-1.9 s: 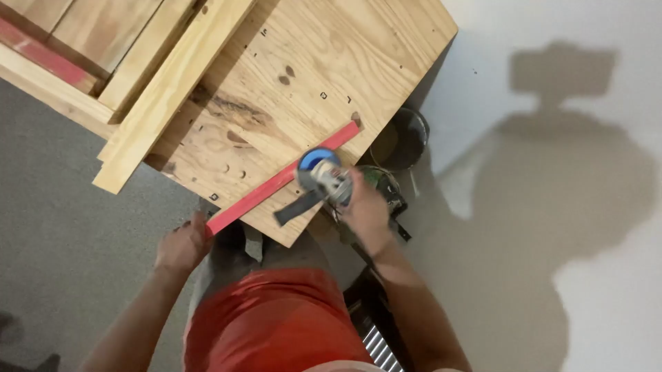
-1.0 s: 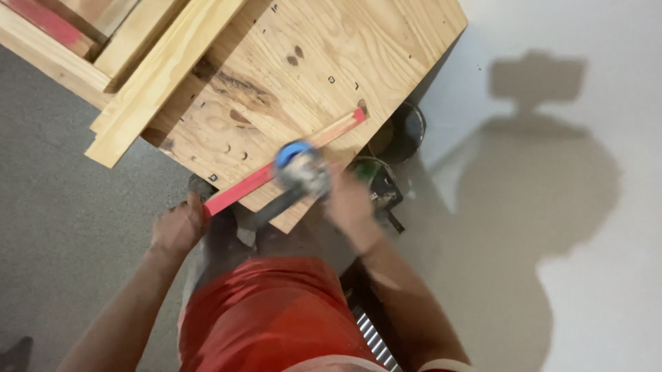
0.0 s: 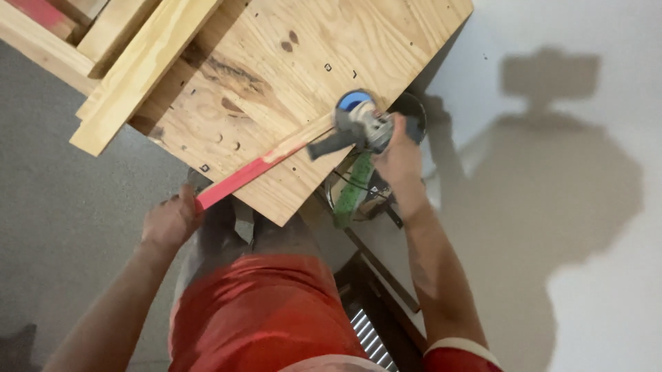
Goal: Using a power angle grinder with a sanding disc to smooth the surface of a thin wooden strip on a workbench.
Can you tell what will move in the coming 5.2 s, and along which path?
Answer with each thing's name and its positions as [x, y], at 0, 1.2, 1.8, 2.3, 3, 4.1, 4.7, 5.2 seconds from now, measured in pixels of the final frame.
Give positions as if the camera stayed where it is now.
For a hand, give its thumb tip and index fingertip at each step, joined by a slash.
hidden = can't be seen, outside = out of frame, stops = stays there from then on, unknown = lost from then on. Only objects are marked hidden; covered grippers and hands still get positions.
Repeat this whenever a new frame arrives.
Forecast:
angle grinder with blue sanding disc: [372, 126] [367, 141] [378, 120] [373, 126] [279, 188] [319, 171] [360, 138] [360, 140]
left hand: [203, 216]/[189, 204] [208, 219]/[191, 208] [205, 221]/[190, 210] [213, 223]/[196, 211] [213, 222]/[197, 214] stops
right hand: [375, 156]/[391, 120] [370, 172]/[387, 136] [380, 150]/[397, 113] [374, 159]/[392, 120] [298, 213]/[299, 176] [336, 193]/[340, 160] [366, 167]/[382, 131] [366, 171]/[380, 134]

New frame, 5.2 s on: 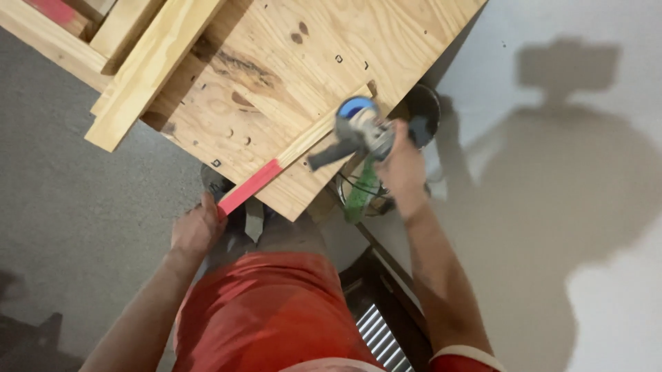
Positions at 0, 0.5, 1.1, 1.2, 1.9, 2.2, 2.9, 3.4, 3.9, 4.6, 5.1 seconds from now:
angle grinder with blue sanding disc: [372, 133] [330, 174] [256, 219] [258, 214] [299, 191] [298, 190] [269, 214] [283, 198] [290, 183] [417, 155] [398, 242]
thin wooden strip: [295, 151] [292, 155] [286, 161] [287, 160] [288, 157] [289, 158] [288, 154] [290, 156] [288, 156] [301, 127] [308, 119]
left hand: [228, 221]/[210, 212] [212, 234]/[199, 220] [214, 231]/[207, 218] [216, 231]/[208, 219] [218, 230]/[207, 220] [214, 231]/[204, 220] [212, 230]/[199, 221] [212, 230]/[198, 221] [209, 234]/[198, 222] [248, 216]/[220, 195] [313, 123]/[316, 120]
right hand: [378, 165]/[393, 127] [339, 198]/[348, 162] [282, 234]/[279, 204] [282, 236]/[279, 204] [311, 219]/[316, 184] [312, 220]/[321, 183] [286, 228]/[290, 202] [300, 218]/[308, 184] [302, 215]/[317, 174] [395, 179]/[423, 179] [376, 249]/[378, 241]

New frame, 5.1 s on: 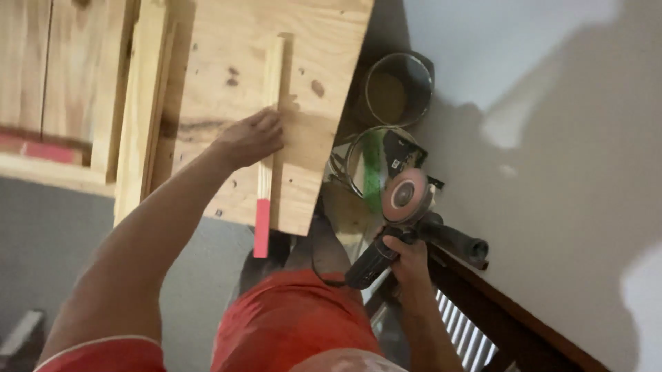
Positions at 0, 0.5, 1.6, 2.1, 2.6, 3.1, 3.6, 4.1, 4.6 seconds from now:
angle grinder with blue sanding disc: [401, 219] [430, 183] [322, 145] [321, 138] [332, 117] [329, 114] [327, 127] [325, 126] [331, 131]
thin wooden strip: [270, 145] [270, 175] [286, 172] stops
left hand: [277, 145]/[277, 141] [267, 182]/[265, 174] [252, 249]/[237, 246] [250, 247]/[235, 246] [252, 247]/[236, 248] [254, 248]/[239, 248] stops
right hand: [380, 233]/[382, 225] [419, 200]/[416, 179] [340, 166]/[332, 129] [347, 159]/[332, 122] [354, 141]/[347, 102] [348, 139]/[344, 100] [347, 150]/[343, 113] [344, 147]/[339, 111] [354, 153]/[349, 117]

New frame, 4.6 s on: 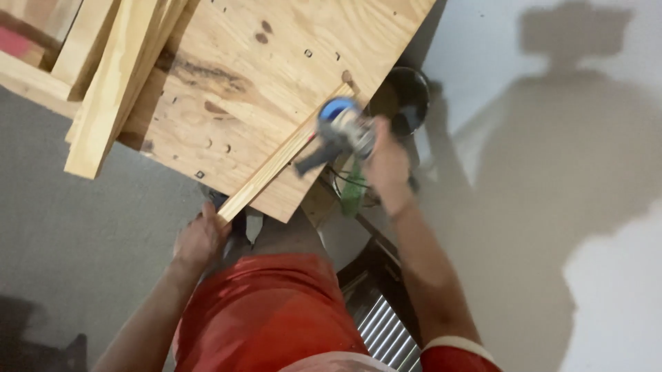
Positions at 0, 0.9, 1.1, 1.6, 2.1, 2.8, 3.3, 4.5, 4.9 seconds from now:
angle grinder with blue sanding disc: [352, 131] [324, 166] [332, 154] [340, 135] [304, 185] [276, 218] [348, 128] [307, 160] [313, 152]
thin wooden strip: [286, 154] [287, 155] [286, 155] [282, 157] [285, 159] [274, 159] [271, 163] [277, 157] [275, 158]
left hand: [232, 226]/[213, 221] [233, 229]/[214, 227] [235, 230]/[213, 229] [228, 231]/[209, 229] [228, 231]/[209, 228] [215, 243]/[200, 238] [205, 242]/[195, 237] [209, 242]/[204, 236] [209, 243]/[206, 237]
right hand: [367, 161]/[375, 124] [334, 186]/[338, 155] [346, 179]/[349, 144] [355, 167]/[360, 125] [326, 203]/[321, 176] [293, 234]/[293, 201] [359, 156]/[371, 122] [318, 188]/[325, 153] [321, 181]/[329, 144]

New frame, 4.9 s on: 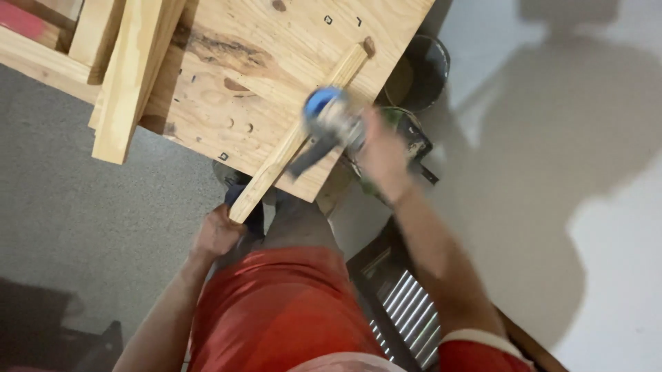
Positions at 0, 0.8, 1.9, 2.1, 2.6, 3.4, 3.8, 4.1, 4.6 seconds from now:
angle grinder with blue sanding disc: [342, 124] [374, 89] [345, 122] [356, 109] [352, 108] [313, 162] [343, 126] [319, 160] [356, 103]
right hand: [352, 154]/[359, 113] [388, 117]/[395, 77] [359, 150]/[364, 114] [367, 139]/[374, 105] [365, 135]/[372, 95] [335, 176]/[332, 153] [359, 152]/[364, 121] [337, 183]/[338, 148] [367, 131]/[379, 94]

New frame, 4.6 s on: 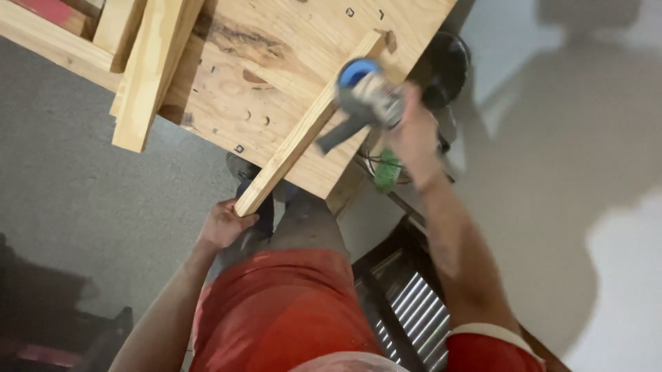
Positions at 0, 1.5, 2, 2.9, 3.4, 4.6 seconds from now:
angle grinder with blue sanding disc: [375, 98] [304, 181] [324, 145] [321, 154] [361, 93] [340, 132]
right hand: [385, 128]/[399, 90] [333, 193]/[319, 160] [349, 162]/[339, 134] [352, 167]/[340, 141] [376, 126]/[382, 89] [363, 155]/[359, 127]

